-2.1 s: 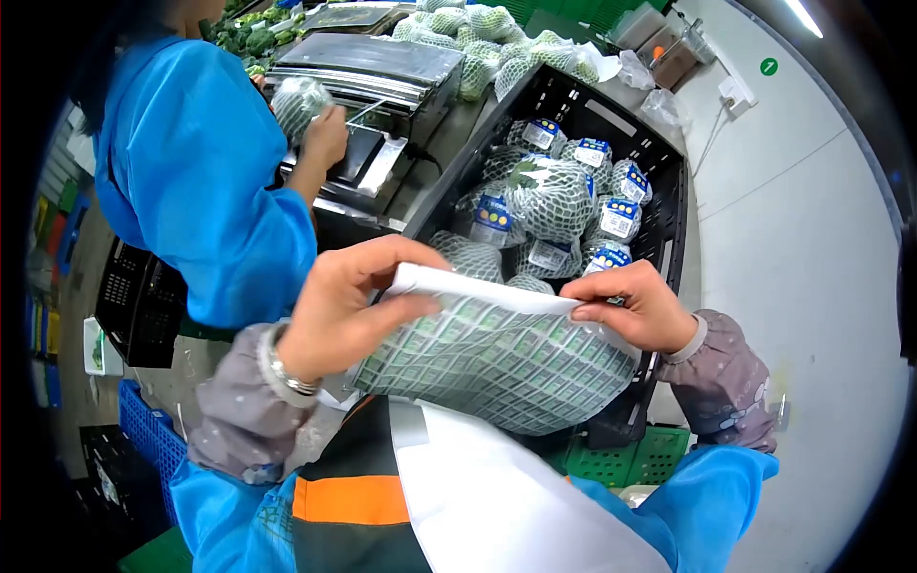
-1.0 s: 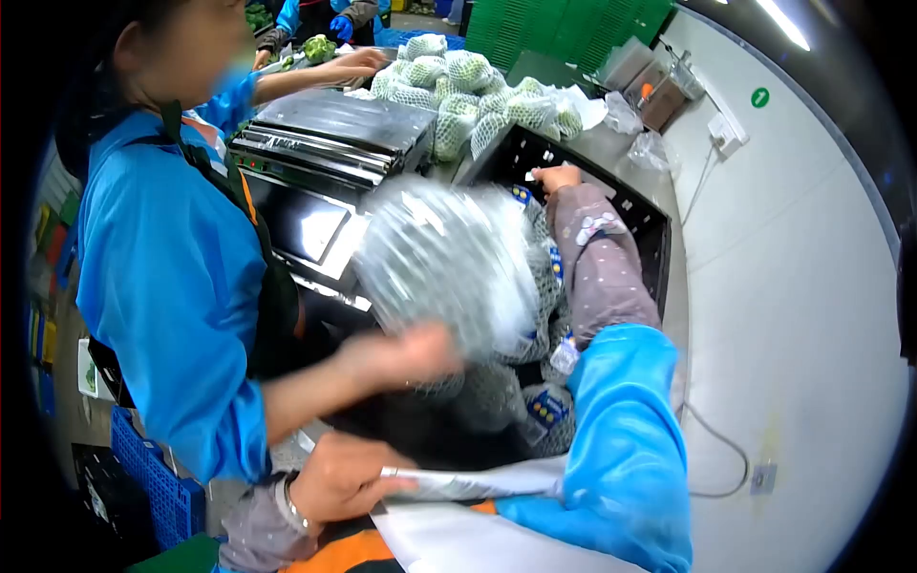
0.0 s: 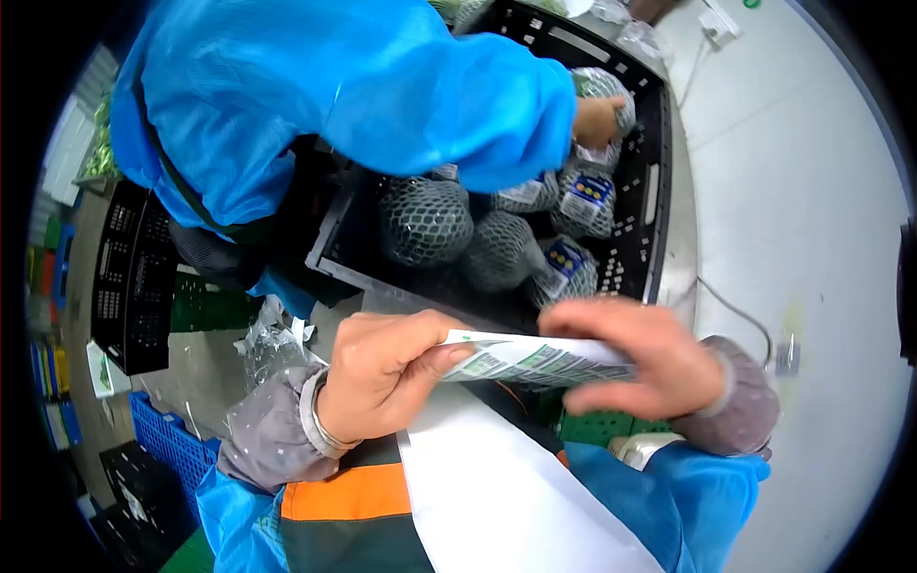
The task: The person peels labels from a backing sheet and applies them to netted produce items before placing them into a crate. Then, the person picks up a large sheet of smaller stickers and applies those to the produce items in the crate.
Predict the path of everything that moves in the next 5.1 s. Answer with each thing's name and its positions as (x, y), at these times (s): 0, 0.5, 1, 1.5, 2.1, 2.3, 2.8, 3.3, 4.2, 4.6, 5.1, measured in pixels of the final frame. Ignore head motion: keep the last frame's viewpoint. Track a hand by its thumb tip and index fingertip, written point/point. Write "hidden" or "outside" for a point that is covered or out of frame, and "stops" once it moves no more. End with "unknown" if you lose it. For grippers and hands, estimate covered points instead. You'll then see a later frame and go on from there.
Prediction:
large sheet of small green stickers: (527, 361) (700, 309) (671, 390) stops
long white label backing strip: (502, 501) outside (419, 409) (404, 409) (403, 412) (399, 420) (388, 428) (290, 486) (380, 423) (366, 394) (357, 394)
blue and white product label: hidden hidden (427, 394) (415, 396) (505, 251) stops
blue and white product label: hidden hidden hidden hidden (412, 404) (407, 412) (417, 363) (424, 223) (431, 227) stops
blue and white product label: hidden hidden hidden hidden hidden hidden hidden hidden (386, 422) (706, 176) (603, 117)
left hand: (458, 354)/(462, 335) (455, 555)/(464, 552) (436, 395)/(414, 397) (421, 411)/(407, 395) (390, 428)/(390, 412) (390, 416)/(397, 393) (398, 428)/(390, 411) (297, 563)/(296, 557) (395, 423)/(374, 422) (366, 434)/(360, 415) (368, 414)/(360, 398)
right hand: (592, 400)/(574, 325) (715, 329)/(717, 320) (487, 426)/(478, 378) (432, 403)/(424, 389) (444, 379)/(431, 334) (439, 410)/(424, 383) (436, 327)/(436, 323) (424, 248)/(426, 220) (421, 418)/(414, 405) (717, 143)/(705, 142) (610, 91)/(607, 97)

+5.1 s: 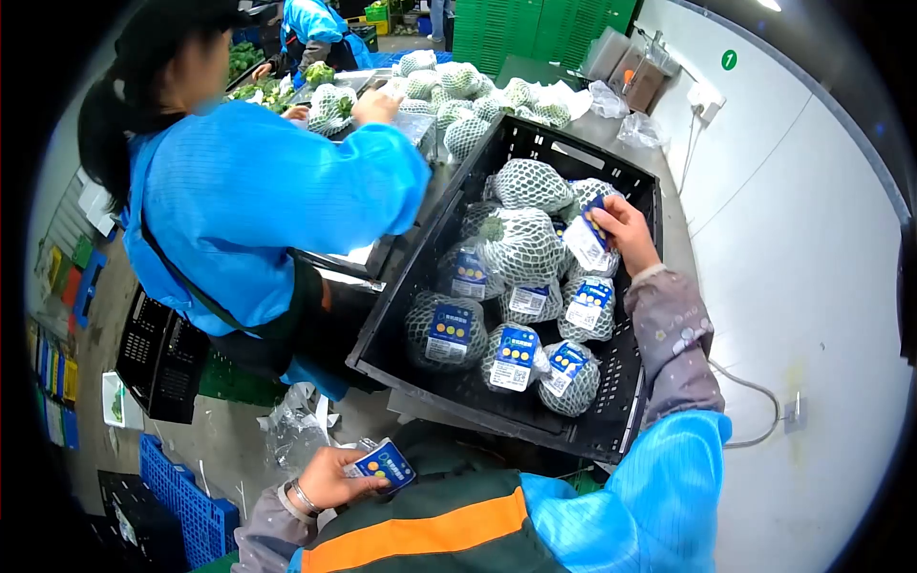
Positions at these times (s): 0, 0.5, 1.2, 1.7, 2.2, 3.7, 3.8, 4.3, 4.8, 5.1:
large sheet of small green stickers: (652, 447) (652, 447) (652, 447) (652, 447) (652, 447) (652, 447) (652, 447) (652, 447) (704, 434) (643, 424)
long white label backing strip: (380, 468) (368, 442) (429, 401) (394, 444) (416, 442) (476, 549) (490, 572) outside outside outside
blue and white product label: (589, 233) (529, 241) stops
blue and white product label: (383, 466) (370, 438) (509, 205) (527, 177) stops
blue and white product label: hidden hidden (434, 393) (401, 437) (441, 418) (605, 205) stops
left hand: (388, 484)/(382, 472) (382, 449)/(375, 423) (434, 429)/(420, 420) (390, 453)/(383, 441) (431, 423)/(421, 410) (440, 552)/(475, 531) (469, 569)/(505, 549) outside (368, 534)/(440, 456) (409, 491)/(340, 297)
right hand: (593, 210)/(592, 215) (520, 259)/(535, 228) (530, 180)/(526, 175) (527, 178)/(530, 154) (460, 407)/(441, 405) (736, 337)/(746, 316) (754, 397)/(765, 380) (677, 490)/(695, 482) (730, 448)/(747, 429) (690, 500)/(702, 479)

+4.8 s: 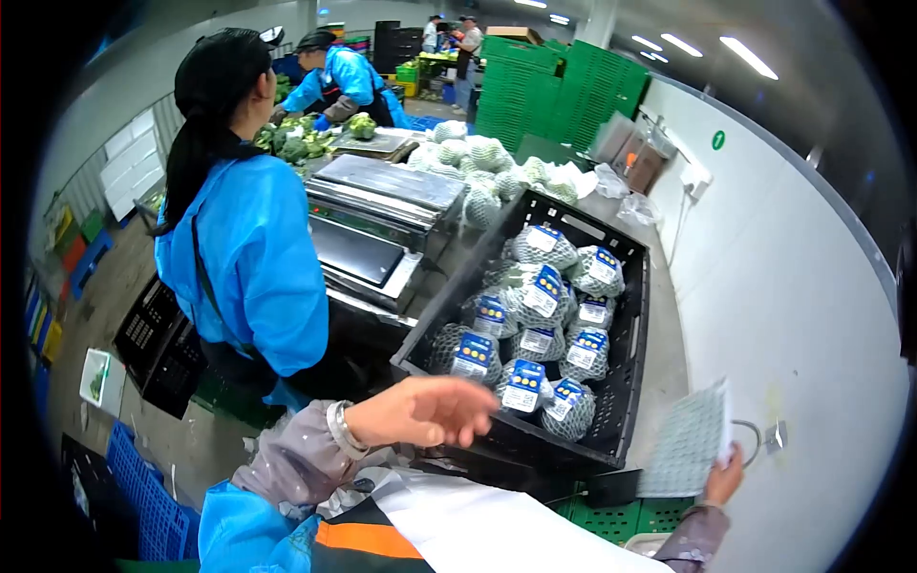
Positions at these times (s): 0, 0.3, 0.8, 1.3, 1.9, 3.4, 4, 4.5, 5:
large sheet of small green stickers: (688, 444) (634, 350) (460, 415) (443, 429) (500, 444) (464, 447) (491, 439) (468, 426) (490, 464)
small green sticker: hidden hidden hidden hidden hidden (449, 358) (502, 320) (476, 315) hidden
left hand: (447, 440)/(492, 404) (491, 392)/(473, 256) (411, 386)/(421, 350) (373, 376)/(379, 366) (470, 398)/(474, 384) (445, 398)/(451, 388) (412, 452)/(417, 444) (380, 459)/(384, 446) (385, 477)/(402, 468)
right hand: (714, 464)/(728, 446) (680, 436)/(685, 409) (619, 420)/(613, 388) (576, 390)/(572, 374) (559, 386)/(564, 345) (472, 385)/(462, 360) (507, 317)/(517, 297) (474, 330)/(478, 313) (539, 356)/(540, 359)

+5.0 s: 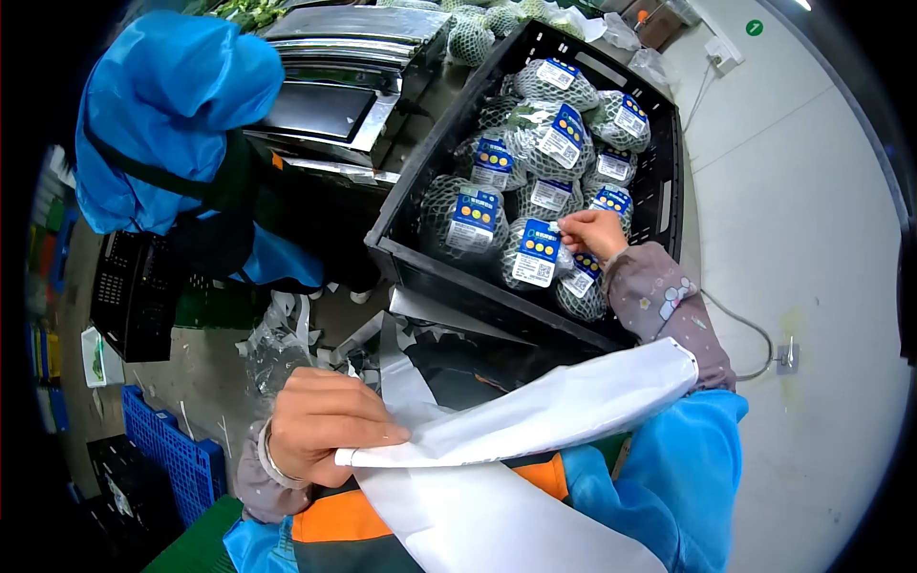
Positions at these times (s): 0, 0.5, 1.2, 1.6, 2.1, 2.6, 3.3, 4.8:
large sheet of small green stickers: (530, 415) (536, 396) (485, 382) (526, 345) (526, 323) (510, 312) (493, 345) (569, 227)
left hand: (381, 450)/(403, 432) (386, 427)/(393, 418) (415, 341)/(404, 350) (390, 348)/(376, 362) (395, 328)/(383, 340) (397, 285)/(350, 200) (443, 272)/(422, 275) (507, 168)/(488, 169)
right hand: (559, 218)/(559, 222) (555, 215)/(563, 220) (501, 332)/(503, 313) (597, 112)/(595, 113) (600, 105)/(601, 112) (545, 278)/(527, 240) (500, 260)/(491, 227) (613, 155)/(590, 112)

